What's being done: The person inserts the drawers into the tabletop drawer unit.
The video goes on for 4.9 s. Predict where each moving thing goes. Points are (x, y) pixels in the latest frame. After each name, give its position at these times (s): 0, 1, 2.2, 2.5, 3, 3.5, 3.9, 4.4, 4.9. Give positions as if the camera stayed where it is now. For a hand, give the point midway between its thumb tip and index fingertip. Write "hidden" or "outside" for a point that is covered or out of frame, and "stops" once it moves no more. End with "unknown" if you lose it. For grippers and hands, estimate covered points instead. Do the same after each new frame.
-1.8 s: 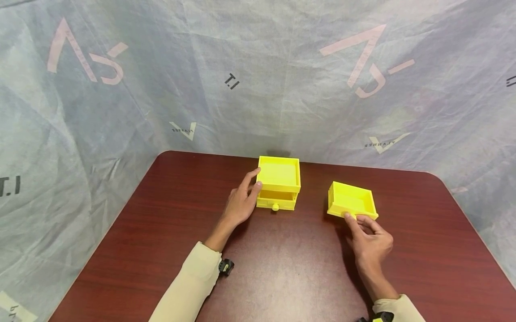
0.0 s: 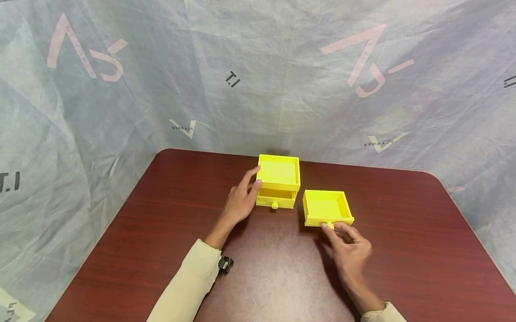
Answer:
small yellow plastic drawer with knob: (327, 208) (320, 210) (317, 208) (314, 208) (310, 208) (307, 207) (303, 207) (299, 207) (295, 207)
right hand: (330, 227) (323, 229) (320, 226) (316, 227) (311, 228) (307, 227) (303, 227) (298, 227) (294, 227)

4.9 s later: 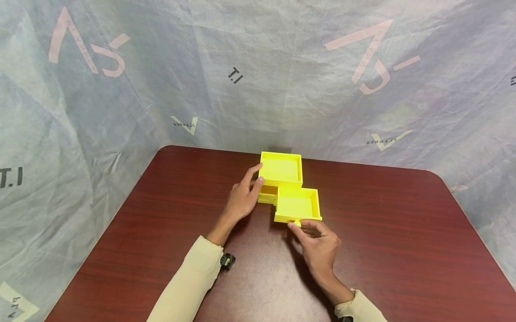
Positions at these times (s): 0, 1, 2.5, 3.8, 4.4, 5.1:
small yellow plastic drawer with knob: (298, 205) (290, 204) (278, 202) stops
right hand: (296, 225) (288, 223) (275, 221) (278, 219) stops

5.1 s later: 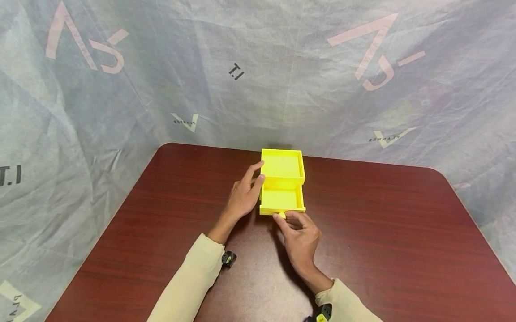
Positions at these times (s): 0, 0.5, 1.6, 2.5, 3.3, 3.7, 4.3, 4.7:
small yellow plastic drawer with knob: (282, 198) (282, 196) (282, 193) (281, 190) (282, 187) stops
right hand: (280, 216) (280, 213) (280, 205) (279, 199) (280, 193) stops

